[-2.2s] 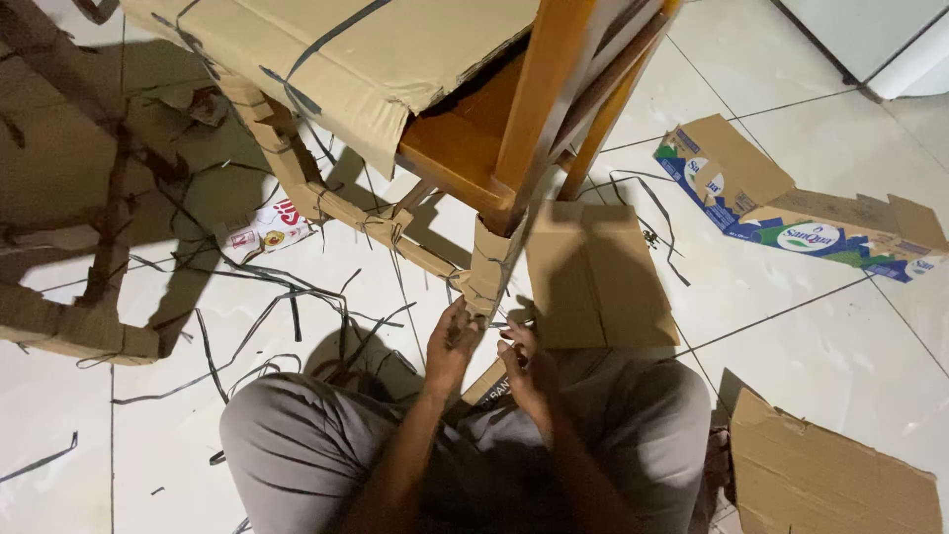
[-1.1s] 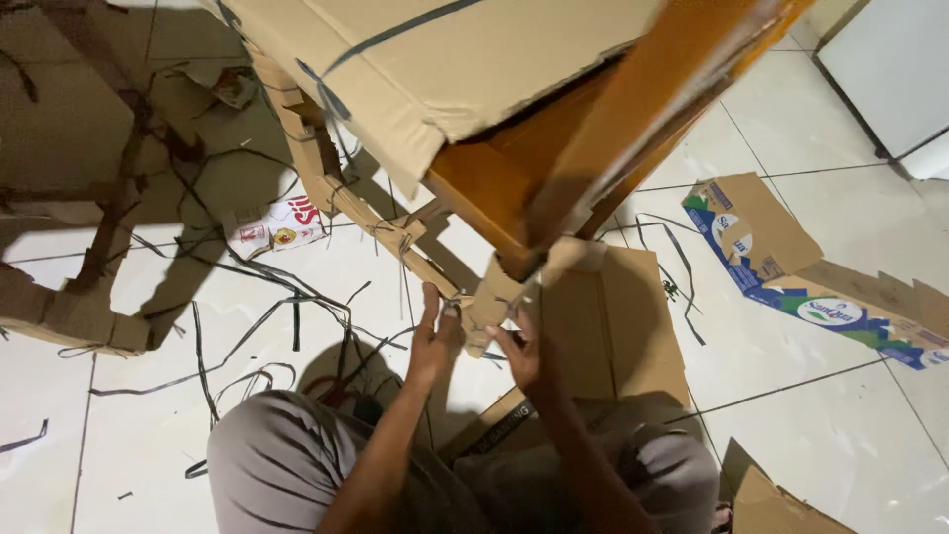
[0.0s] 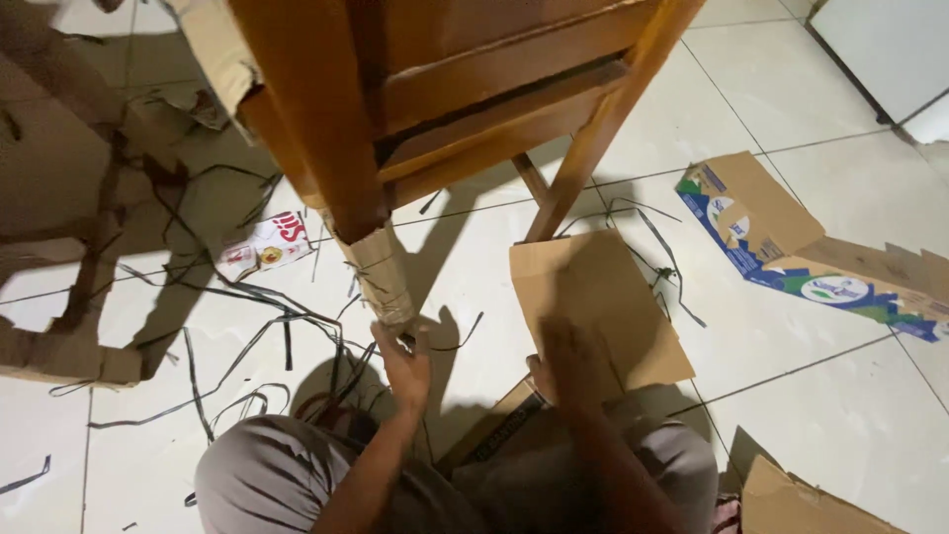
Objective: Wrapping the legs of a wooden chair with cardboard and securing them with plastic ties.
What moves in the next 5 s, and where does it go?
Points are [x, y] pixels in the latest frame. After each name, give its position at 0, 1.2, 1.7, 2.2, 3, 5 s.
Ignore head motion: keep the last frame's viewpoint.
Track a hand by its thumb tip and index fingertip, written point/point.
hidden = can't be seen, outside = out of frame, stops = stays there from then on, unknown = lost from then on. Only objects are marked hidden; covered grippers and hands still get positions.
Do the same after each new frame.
wooden chair partly wrapped in cardboard: [445, 119] [459, 80] [445, 95] [461, 92] [448, 117] [437, 139]
left hand: [424, 325]/[371, 317] [449, 338]/[394, 309] [457, 324]/[396, 304] [403, 310]/[369, 288] [339, 266]/[307, 239] [521, 402]/[530, 384]
right hand: [522, 356]/[548, 325] [546, 265]/[565, 237] [535, 225]/[544, 207] [531, 255]/[544, 238] [477, 349]/[482, 344] [610, 351]/[613, 352]

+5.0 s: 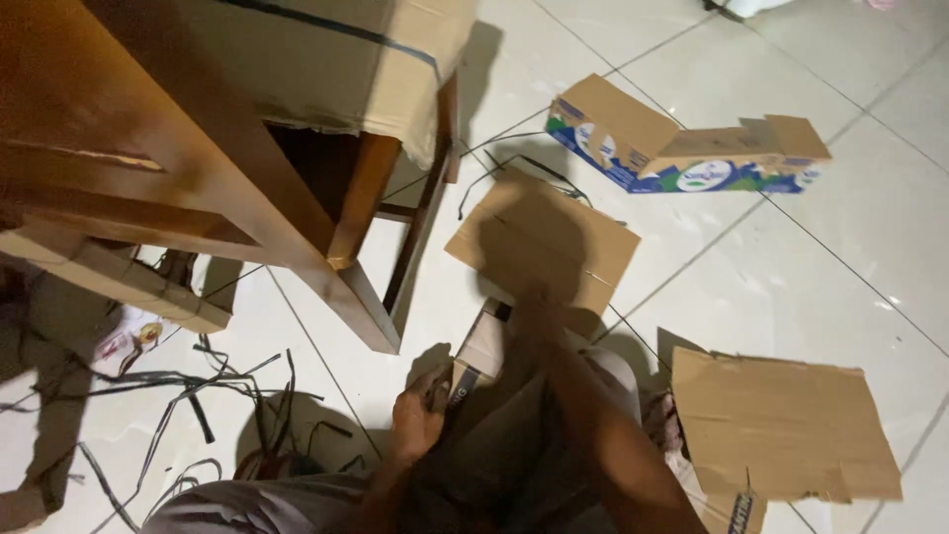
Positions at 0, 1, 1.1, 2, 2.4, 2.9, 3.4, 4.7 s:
plain brown cardboard sheet with flaps: [543, 252] [549, 233] [550, 232] [427, 274] [475, 314] [386, 312] [359, 325] [374, 360]
left hand: [443, 389]/[448, 368] [444, 385]/[443, 368] [445, 387]/[445, 368] [428, 359]/[415, 336] [375, 384]/[397, 377] [331, 370]/[326, 354] [300, 339]/[268, 308] [291, 372]/[285, 381]
right hand: [525, 301]/[529, 300] [528, 302]/[538, 287] [532, 296]/[540, 285] [423, 399]/[420, 378] [404, 404]/[419, 370] [377, 335]/[424, 277] [348, 323]/[382, 270] [438, 325]/[458, 335]

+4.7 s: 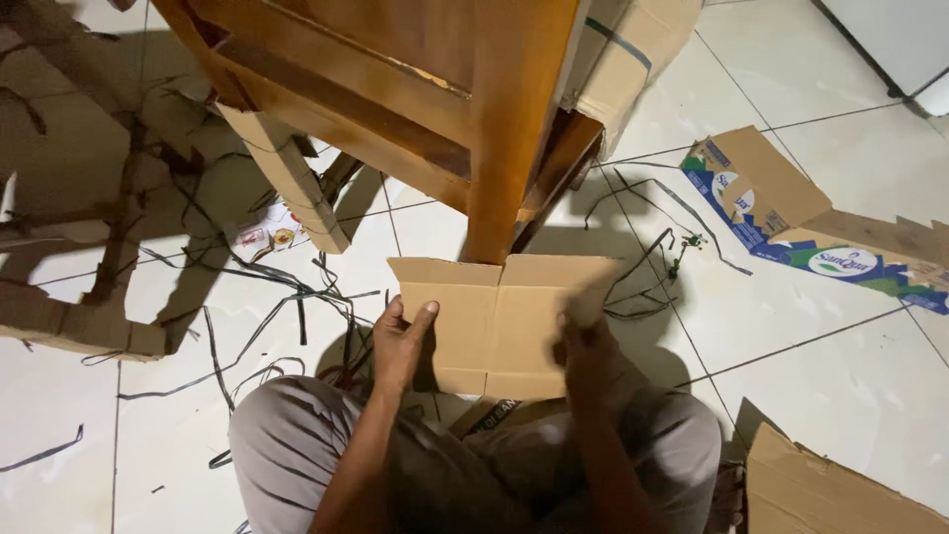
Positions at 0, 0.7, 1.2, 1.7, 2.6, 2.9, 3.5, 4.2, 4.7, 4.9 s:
plain brown cardboard sheet with flaps: [497, 323] [501, 337] [488, 343] [479, 342] [475, 327] [488, 326] [368, 312] [288, 351] [259, 369] [251, 383]
left hand: [435, 303]/[426, 309] [431, 305]/[428, 309] [408, 300]/[410, 313] [392, 297]/[399, 317] [381, 302]/[390, 316] [418, 310]/[417, 325] [318, 332]/[330, 337] [284, 435]/[254, 429] [258, 438]/[236, 438] [261, 439]/[243, 430]
right hand: [555, 317]/[567, 334] [583, 311]/[580, 321] [576, 329]/[577, 327] [569, 309]/[564, 323] [581, 320]/[572, 334] [598, 306]/[589, 321] [463, 356]/[480, 373] [430, 347]/[417, 341] [398, 397]/[386, 387] [386, 400]/[393, 387]

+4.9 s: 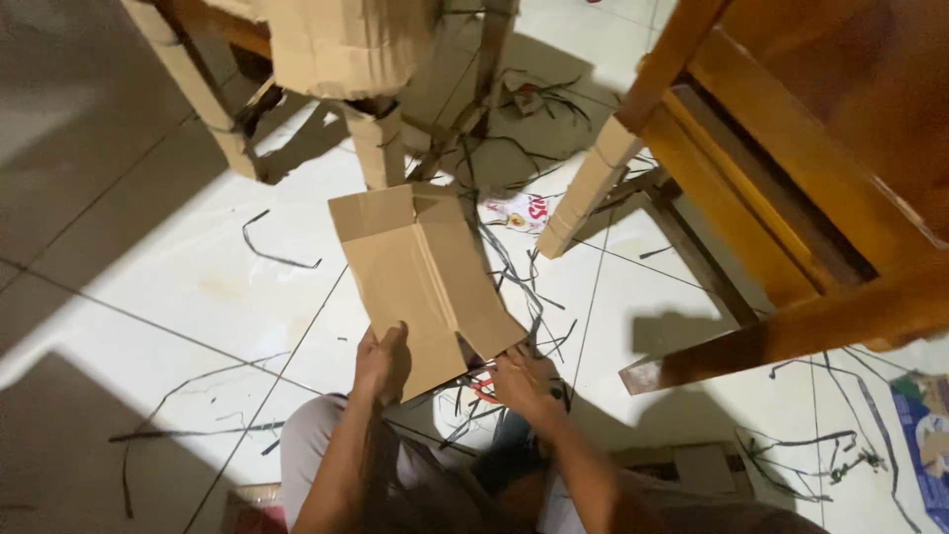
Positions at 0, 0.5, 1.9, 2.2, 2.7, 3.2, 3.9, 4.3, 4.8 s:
plain brown cardboard sheet with flaps: [424, 285] [441, 285] [458, 288] [477, 287] [505, 314] [499, 309] [495, 286] [497, 279] [524, 302]
red-handled scissors: [480, 387] [480, 387] [499, 389] [554, 373] [590, 401] [579, 446] [554, 453] [555, 449] [553, 443]
left hand: [406, 327]/[396, 314] [405, 324]/[409, 314] [422, 332]/[421, 311] [442, 334]/[442, 313] [460, 348]/[466, 344] [461, 349]/[461, 335] [466, 354]/[466, 331] [464, 353]/[466, 328] [475, 366]/[476, 344]
right hand: [486, 374]/[496, 369] [473, 427]/[465, 419] [516, 370]/[506, 344] [536, 388]/[554, 367] [580, 404]/[571, 398] [597, 469]/[574, 446] [563, 486]/[548, 455] [573, 483]/[563, 459] [559, 467]/[549, 439]

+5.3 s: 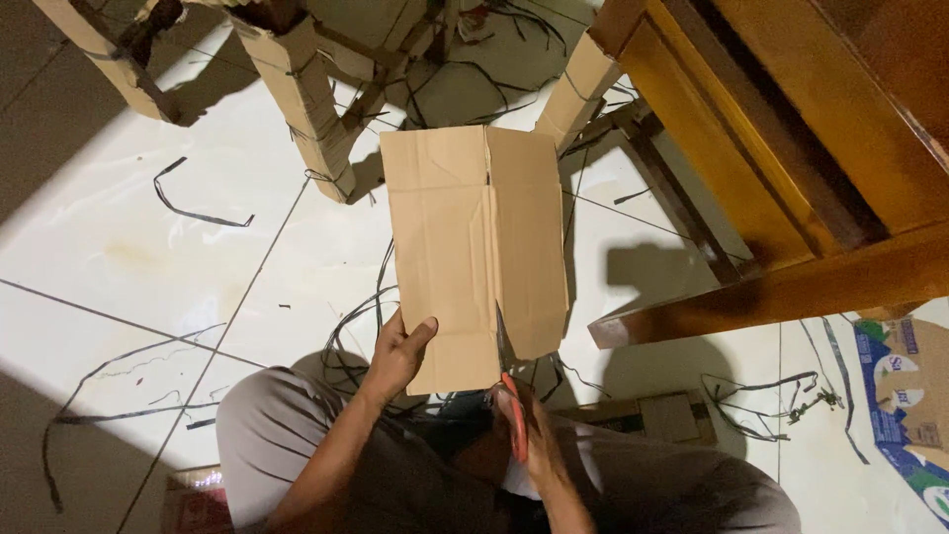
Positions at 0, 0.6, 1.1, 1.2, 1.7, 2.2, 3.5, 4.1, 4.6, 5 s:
plain brown cardboard sheet with flaps: [482, 257] [488, 270] [482, 277] [482, 279] [487, 285] [503, 288] [497, 300] [472, 290] [468, 284] [468, 273]
red-handled scissors: [510, 386] [509, 379] [505, 377] [508, 378] [505, 381] [513, 374] [507, 380] [560, 381] [506, 373] [507, 377]
left hand: [431, 324]/[434, 302] [434, 333]/[441, 320] [432, 338]/[437, 317] [432, 338]/[437, 318] [428, 341]/[435, 323] [444, 347]/[449, 337] [439, 339]/[444, 328] [424, 315]/[428, 306] [423, 316]/[428, 306] [421, 311]/[425, 299]
right hand: [503, 397]/[495, 383] [506, 397]/[500, 376] [502, 393]/[495, 374] [500, 383]/[485, 372] [491, 379]/[487, 395] [502, 370]/[481, 376] [502, 390]/[496, 384] [542, 394]/[552, 370] [504, 375]/[486, 391] [508, 384]/[483, 379]

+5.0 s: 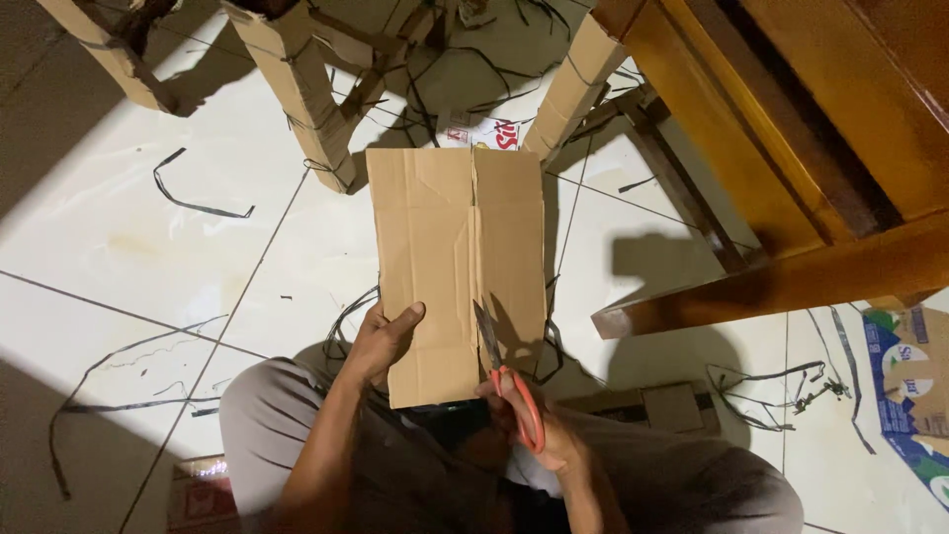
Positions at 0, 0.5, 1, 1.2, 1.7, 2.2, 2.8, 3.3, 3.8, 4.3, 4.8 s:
plain brown cardboard sheet with flaps: [466, 271] [466, 270] [467, 274] [477, 282] [463, 295] [461, 300] [464, 304] [472, 304] [479, 307] stops
red-handled scissors: [506, 375] [506, 376] [504, 369] [506, 363] [489, 354] [490, 355] [490, 343] [492, 334] [496, 321] [503, 310] [505, 303]
left hand: [418, 310]/[423, 297] [417, 311]/[422, 299] [417, 317]/[420, 317] [424, 326]/[430, 314] [418, 334]/[425, 322] [419, 338]/[427, 327] [424, 339]/[429, 327] [432, 336]/[431, 330] [435, 341]/[434, 332] stops
right hand: [508, 383]/[482, 377] [509, 382]/[486, 380] [504, 376]/[484, 376] [501, 363]/[478, 382] [478, 367]/[470, 370] [478, 357]/[470, 381] [475, 341]/[471, 365] [478, 318]/[478, 353] [473, 306]/[467, 333] [485, 295]/[483, 330] [493, 287]/[490, 325]

